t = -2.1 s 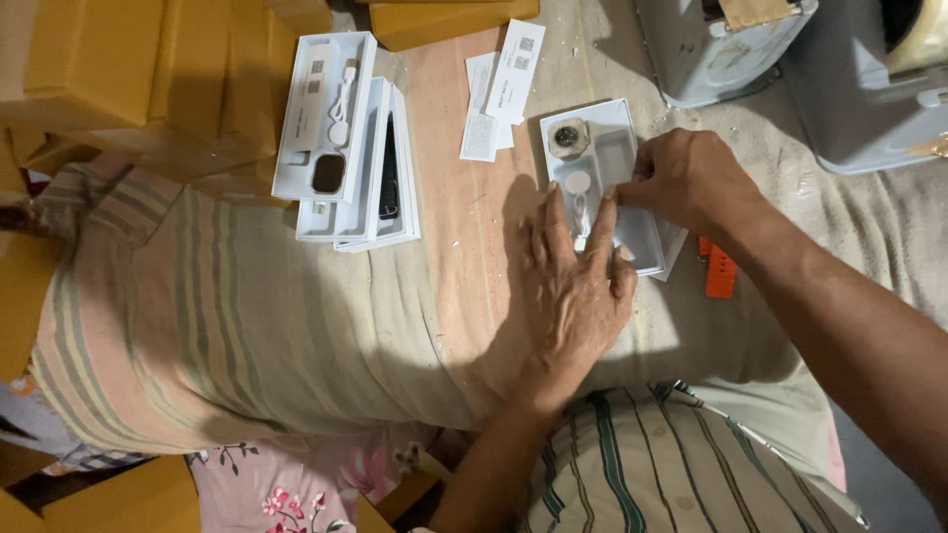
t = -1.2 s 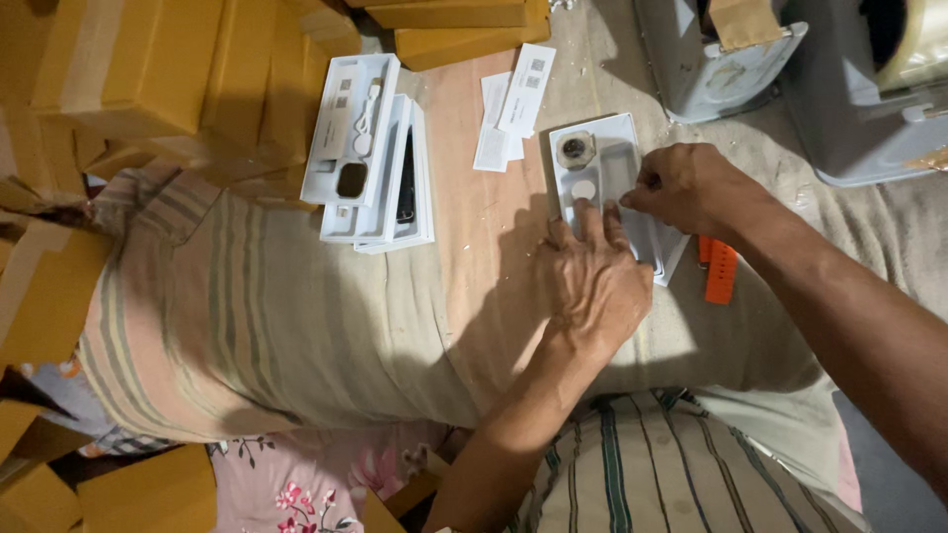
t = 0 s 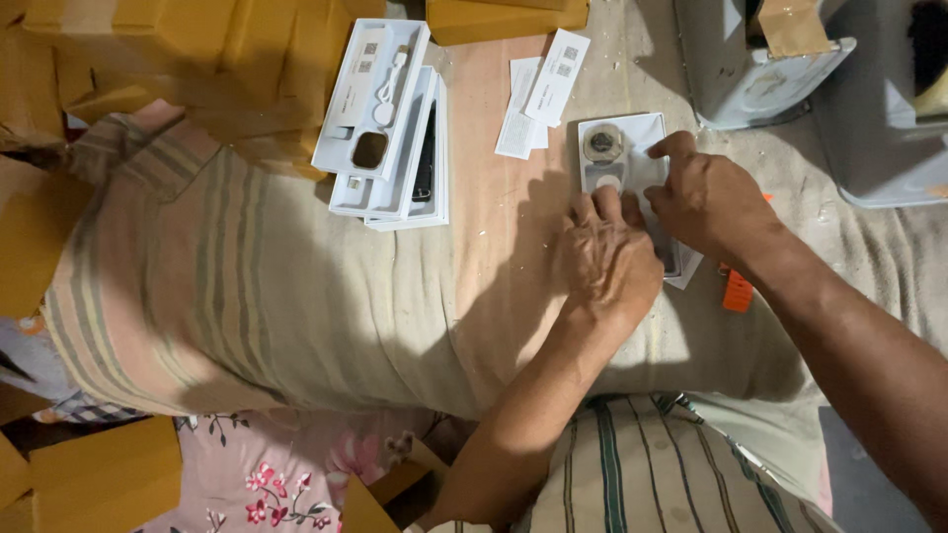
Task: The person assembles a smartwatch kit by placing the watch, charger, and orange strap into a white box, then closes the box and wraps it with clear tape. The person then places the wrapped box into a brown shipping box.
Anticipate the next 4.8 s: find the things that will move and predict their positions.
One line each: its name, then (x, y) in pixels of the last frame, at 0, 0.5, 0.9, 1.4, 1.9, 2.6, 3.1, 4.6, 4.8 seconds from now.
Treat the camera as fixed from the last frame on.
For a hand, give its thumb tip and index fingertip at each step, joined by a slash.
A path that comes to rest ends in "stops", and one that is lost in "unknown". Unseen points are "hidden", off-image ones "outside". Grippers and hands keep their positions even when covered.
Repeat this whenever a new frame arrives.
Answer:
long orange strap half: (739, 286) (739, 286) (739, 286) (739, 286) (739, 286) (739, 286) (757, 250) (820, 239) (821, 240)
left hand: (643, 245)/(623, 212) (650, 272)/(627, 286) (666, 266)/(629, 264) (657, 256)/(636, 218) (664, 225)/(640, 212) (644, 217)/(635, 205) (633, 220)/(625, 212) stops
right hand: (656, 190)/(665, 151) (658, 195)/(664, 156) (654, 193)/(660, 160) (657, 188)/(659, 159) (684, 163)/(678, 153) (760, 160)/(795, 166) (757, 238)/(770, 228) (833, 215)/(843, 214) (835, 218)/(864, 216)

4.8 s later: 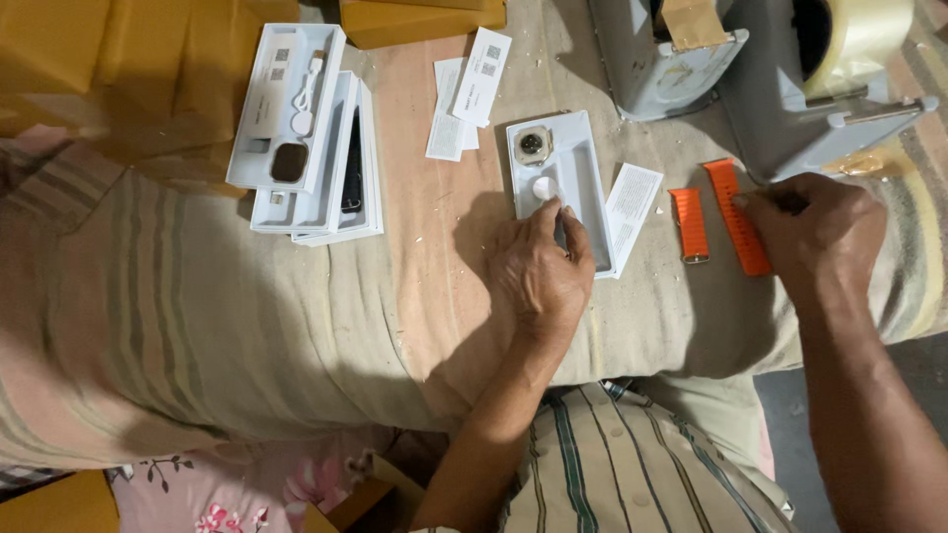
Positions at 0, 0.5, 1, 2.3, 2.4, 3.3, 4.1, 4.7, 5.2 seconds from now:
long orange strap half: (736, 218) (724, 194) (724, 194) (707, 222) (660, 218) (579, 197) (573, 212) (574, 193) (570, 193)
short orange strap half with buckle: (689, 225) (690, 218) (764, 206) (703, 205) (657, 201) (570, 189) (577, 217) (578, 197) (575, 203)
left hand: (568, 214)/(557, 203) (567, 215)/(556, 203) (565, 216)/(555, 205) (565, 214)/(556, 203) (565, 215)/(552, 200) (574, 220)/(558, 201) (593, 242)/(564, 190) (591, 240)/(577, 204) (584, 257)/(566, 196)
right hand: (747, 196)/(772, 193) (685, 241)/(713, 227) (760, 219)/(771, 231) (714, 215)/(727, 212) (671, 215)/(683, 206) (593, 214)/(604, 202) (604, 229)/(592, 210) (610, 228)/(614, 203) (604, 229)/(614, 207)

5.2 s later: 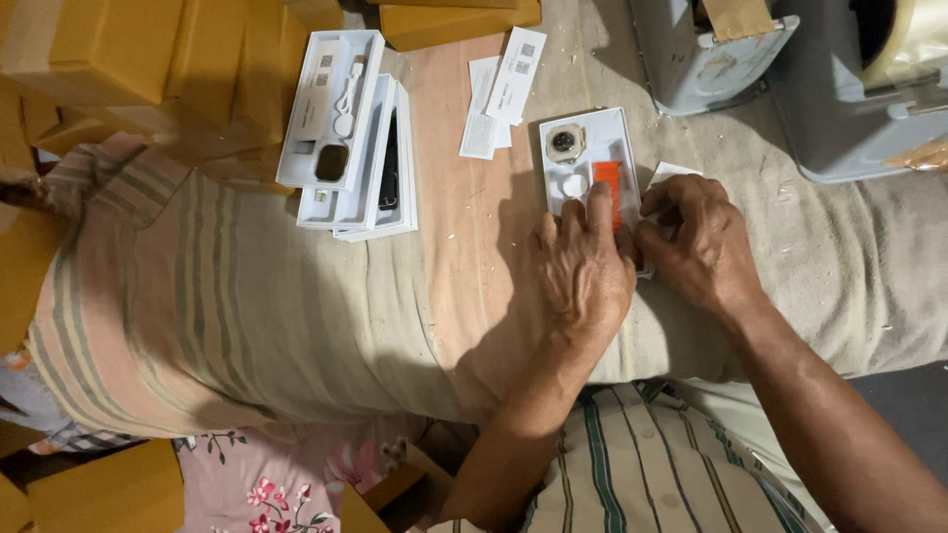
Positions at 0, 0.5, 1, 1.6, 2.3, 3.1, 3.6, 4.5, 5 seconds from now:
short orange strap half with buckle: (610, 200) (608, 198) (605, 196) (601, 180) (603, 205) (611, 219) (616, 217) (602, 186) (603, 183)
left hand: (621, 255)/(603, 193) (626, 248)/(625, 213) (619, 238)/(618, 197) (611, 243)/(606, 189) (605, 250)/(606, 183) (618, 262)/(607, 181) (608, 275)/(609, 220) (605, 285)/(590, 239) (610, 244)/(591, 196)
right hand: (642, 227)/(654, 204) (642, 231)/(643, 214) (637, 260)/(627, 218) (638, 268)/(633, 218) (609, 254)/(620, 174) (609, 325)/(627, 222) (611, 328)/(630, 206) (590, 337)/(602, 200) (577, 338)/(609, 196)

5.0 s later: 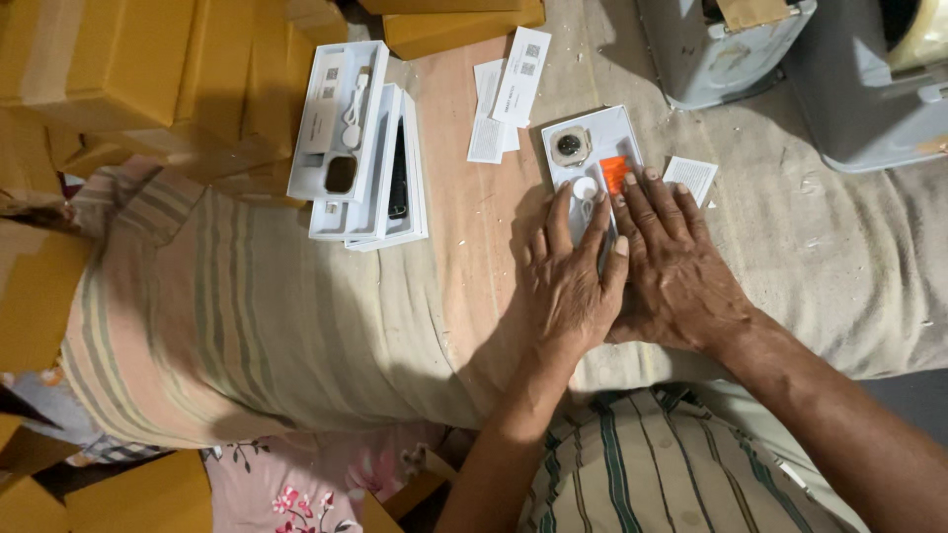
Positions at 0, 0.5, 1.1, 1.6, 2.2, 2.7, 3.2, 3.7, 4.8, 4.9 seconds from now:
white watch box tray: (598, 192) (600, 195) (599, 195) (601, 195) (601, 193) (598, 188) (587, 187) (608, 183) (654, 177) (654, 175)
long orange strap half: (613, 175) (620, 173) (619, 172) (661, 196) stops
short orange strap half with buckle: (615, 182) (619, 181) (617, 180) (638, 202) stops
white QR code leaflet: (689, 179) (689, 179) (689, 179) (689, 179) (689, 179) (689, 179) (689, 179) (826, 154) (812, 192) (812, 192)
left hand: (625, 244)/(603, 195) (624, 240)/(598, 195) (631, 241)/(595, 199) (629, 239)/(596, 201) (713, 289)/(628, 208) (713, 251)/(612, 166) (667, 239)/(608, 167) (585, 270)/(616, 222) (592, 247)/(588, 228) (590, 248)/(580, 235)
right hand: (595, 341)/(622, 194) (595, 345)/(615, 191) (599, 339)/(614, 196) (587, 338)/(629, 212) (640, 358)/(686, 253) (624, 351)/(663, 258) (690, 209)/(724, 173) (831, 202)/(821, 182) (662, 276)/(665, 215) (658, 272)/(664, 215)

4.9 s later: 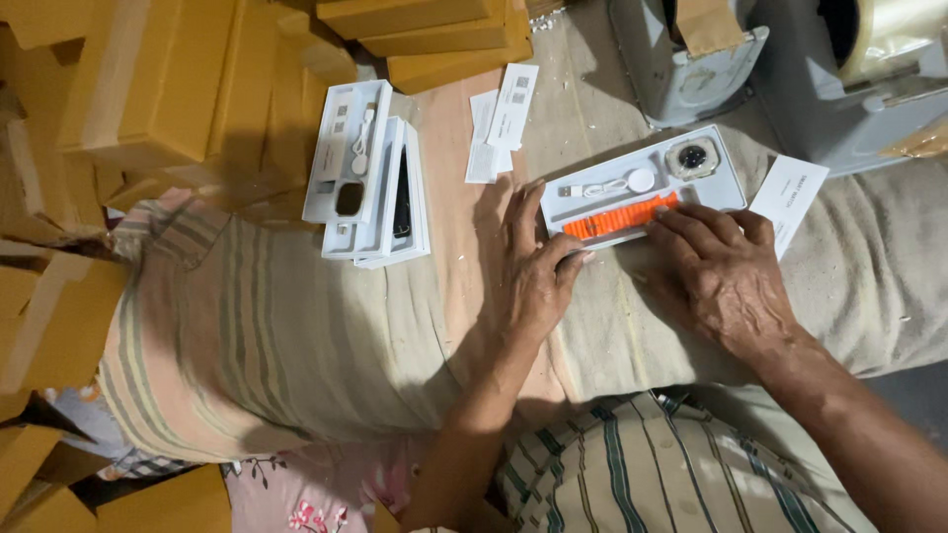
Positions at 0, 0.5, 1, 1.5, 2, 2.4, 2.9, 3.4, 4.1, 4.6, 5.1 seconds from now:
white watch box tray: (641, 190) (638, 191) (637, 187) (637, 189) (664, 220) (676, 208) (667, 212) (649, 198) (644, 200) (655, 207) (633, 204)
left hand: (586, 260)/(575, 247) (631, 231)/(613, 173) (573, 200)/(525, 163) (567, 218)/(543, 190) (545, 245)/(539, 225) (546, 227)/(545, 213) (529, 228)/(537, 213) (564, 236)/(562, 219) (580, 196)/(575, 160) (605, 220)/(572, 180) (555, 262)/(534, 228)
right hand: (652, 280)/(653, 226) (629, 232)/(663, 153) (691, 188)/(732, 134) (697, 201)/(751, 168) (738, 214)/(780, 197) (778, 190)/(800, 188) (810, 252)/(782, 197) (723, 188)/(720, 152) (570, 231)/(578, 169) (646, 203)/(693, 127) outside

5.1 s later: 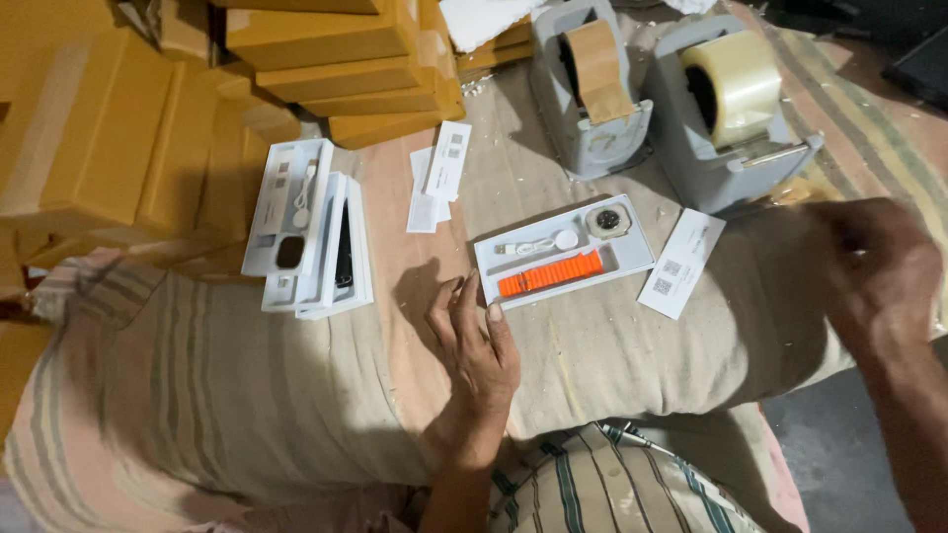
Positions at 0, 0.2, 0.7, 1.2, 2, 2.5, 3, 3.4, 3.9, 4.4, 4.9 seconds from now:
white QR code leaflet: (681, 264) (682, 261) (640, 269) (538, 260) (563, 276) (545, 248) (531, 245) (531, 245) (531, 245) hidden hidden
black ULTRA box lid: hidden hidden hidden hidden hidden hidden hidden hidden (725, 269) (571, 230) (550, 238)
left hand: (491, 305)/(471, 273) (493, 306)/(480, 283) (584, 338)/(585, 317) (504, 282)/(511, 280) (534, 268)/(539, 260) (501, 262)/(492, 274) (487, 310)/(457, 288) (486, 318)/(477, 302) (540, 296)/(519, 245) (507, 209)/(476, 193) (490, 230)/(475, 229)
right hand: (815, 224)/(816, 214) (680, 273)/(737, 226) (685, 250)/(687, 243) (619, 251)/(623, 239) (599, 284)/(591, 256) (586, 230)/(602, 214) (854, 206)/(855, 203) (906, 145)/(936, 114) (744, 233)/(736, 216) (648, 222)/(658, 215) (606, 211)/(615, 198)

